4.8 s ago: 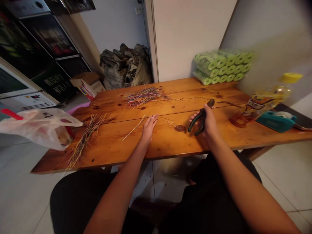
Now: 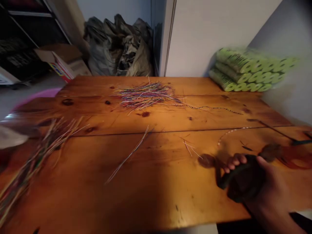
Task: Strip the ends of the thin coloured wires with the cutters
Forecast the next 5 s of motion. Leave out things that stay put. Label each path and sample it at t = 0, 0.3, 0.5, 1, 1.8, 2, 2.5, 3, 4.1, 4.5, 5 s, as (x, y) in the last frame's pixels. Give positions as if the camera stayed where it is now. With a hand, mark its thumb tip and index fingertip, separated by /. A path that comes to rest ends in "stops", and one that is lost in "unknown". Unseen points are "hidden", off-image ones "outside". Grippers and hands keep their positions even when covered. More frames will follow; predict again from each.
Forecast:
green-handled wire cutters: (253, 166) (259, 170) (258, 168) (253, 169) (250, 173) (247, 171) (246, 166) (253, 169) (200, 217) (199, 219) (198, 220)
short thin wire piece: hidden hidden (197, 203) hidden hidden hidden hidden hidden (171, 202) (173, 203) (178, 206)
right hand: (254, 157)/(243, 162) (258, 158)/(249, 162) (263, 159)/(249, 162) (257, 158)/(245, 161) (252, 167)/(235, 169) (247, 162)/(235, 167) (247, 159)/(238, 163) (251, 158)/(245, 165) (191, 225)/outside (189, 229)/(191, 233) (189, 233)/(186, 227)

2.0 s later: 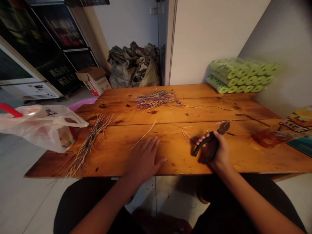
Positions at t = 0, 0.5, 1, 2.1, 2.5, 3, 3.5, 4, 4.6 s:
green-handled wire cutters: (214, 136) (216, 136) (221, 138) (185, 161) (184, 162) (183, 162) (188, 158) (180, 135) (177, 139)
short thin wire piece: hidden hidden hidden (167, 150) (169, 151) (171, 152) hidden hidden (171, 134)
left hand: (163, 158)/(158, 140) (170, 165)/(163, 146) (175, 177)/(183, 172) (163, 151)/(164, 152) (165, 152)/(165, 152) (168, 153)/(169, 154) (182, 178)/(175, 177) (193, 163)/(187, 154) (169, 134)/(167, 127)
right hand: (214, 131)/(209, 136) (216, 131)/(212, 135) (221, 132)/(216, 135) (178, 161)/(182, 173) (177, 162)/(180, 173) (176, 163)/(178, 169) (179, 156)/(183, 170) (174, 130)/(175, 142) (172, 134)/(173, 146)

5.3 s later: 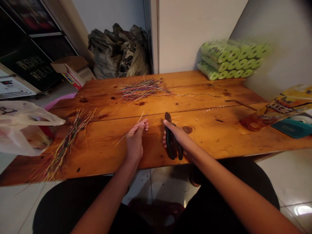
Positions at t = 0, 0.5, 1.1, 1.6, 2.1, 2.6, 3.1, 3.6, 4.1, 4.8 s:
green-handled wire cutters: (169, 127) (164, 134) (161, 136) (161, 134) (163, 134) (164, 134) (163, 134) (163, 135) (162, 135) (162, 132)
left hand: (144, 122)/(145, 119) (147, 123)/(148, 119) (151, 125)/(154, 120) (150, 124)/(153, 120) (149, 126)/(151, 122) (148, 125)/(149, 124) (150, 126)/(151, 126) (150, 126)/(152, 127) (150, 126)/(151, 127) (168, 164)/(185, 161)
right hand: (165, 119)/(164, 131) (162, 129)/(163, 146) (156, 132)/(160, 147) (157, 131)/(161, 144) (159, 129)/(162, 143) (159, 130)/(163, 144) (159, 132)/(161, 145) (159, 132)/(161, 145) (158, 133)/(161, 146) (160, 135)/(160, 144)

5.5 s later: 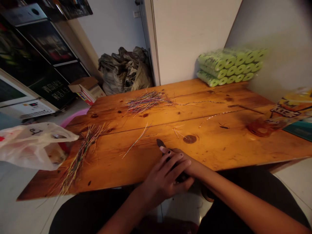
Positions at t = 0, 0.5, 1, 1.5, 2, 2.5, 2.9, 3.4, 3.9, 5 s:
green-handled wire cutters: (163, 148) (171, 144) (189, 129) (196, 125) (189, 129) (171, 152) (170, 152) (172, 147) (171, 148) hidden
left hand: (183, 180)/(194, 178) (154, 146)/(154, 138) (156, 166)/(155, 154) (164, 181)/(170, 175) (157, 161)/(159, 160) (153, 145)/(149, 146) (155, 146)/(151, 148) (163, 165)/(162, 164) (154, 146)/(153, 144) (154, 149)/(151, 149)
right hand: (162, 154)/(156, 151) (167, 141)/(172, 155) (189, 120)/(183, 131) (202, 114)/(183, 121) (190, 122)/(181, 137) (165, 156)/(175, 165) (165, 158)/(174, 164) (165, 150)/(176, 164) (164, 152)/(174, 164) unknown

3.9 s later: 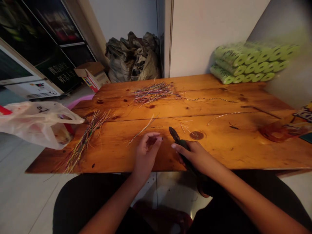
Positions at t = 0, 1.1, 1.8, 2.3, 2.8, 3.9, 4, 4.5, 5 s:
green-handled wire cutters: (178, 142) hidden (175, 134) (182, 128) (188, 127) (191, 127) (189, 128) (216, 116) (227, 112)
left hand: (161, 137)/(160, 135) (161, 140)/(158, 140) (196, 168)/(186, 145) (201, 160)/(190, 138) (206, 158)/(189, 132) (169, 124)/(169, 125) (162, 125)/(163, 124) (183, 142)/(172, 129) (186, 125)/(183, 117)

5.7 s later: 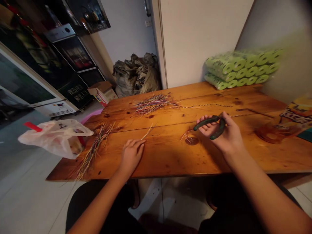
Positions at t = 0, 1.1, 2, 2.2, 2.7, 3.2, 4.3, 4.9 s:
green-handled wire cutters: (218, 121) (187, 132) (167, 147) (166, 147) (169, 144) (177, 140) (179, 138) (175, 141)
short thin wire piece: hidden (142, 118) (148, 133) (148, 133) hidden hidden (155, 125) (167, 130)
left hand: (143, 144)/(146, 140) (138, 121)/(136, 119) (142, 136)/(139, 136) (141, 137)/(139, 138) (182, 165)/(169, 143) (201, 173)/(185, 141) (152, 123)/(151, 123) (162, 128)/(163, 127)
right hand: (222, 112)/(214, 115) (190, 125)/(184, 132) (170, 140)/(164, 161) (170, 140)/(164, 161) (169, 139)/(167, 156) (177, 136)/(173, 149) (180, 131)/(177, 151) (175, 135)/(174, 155)

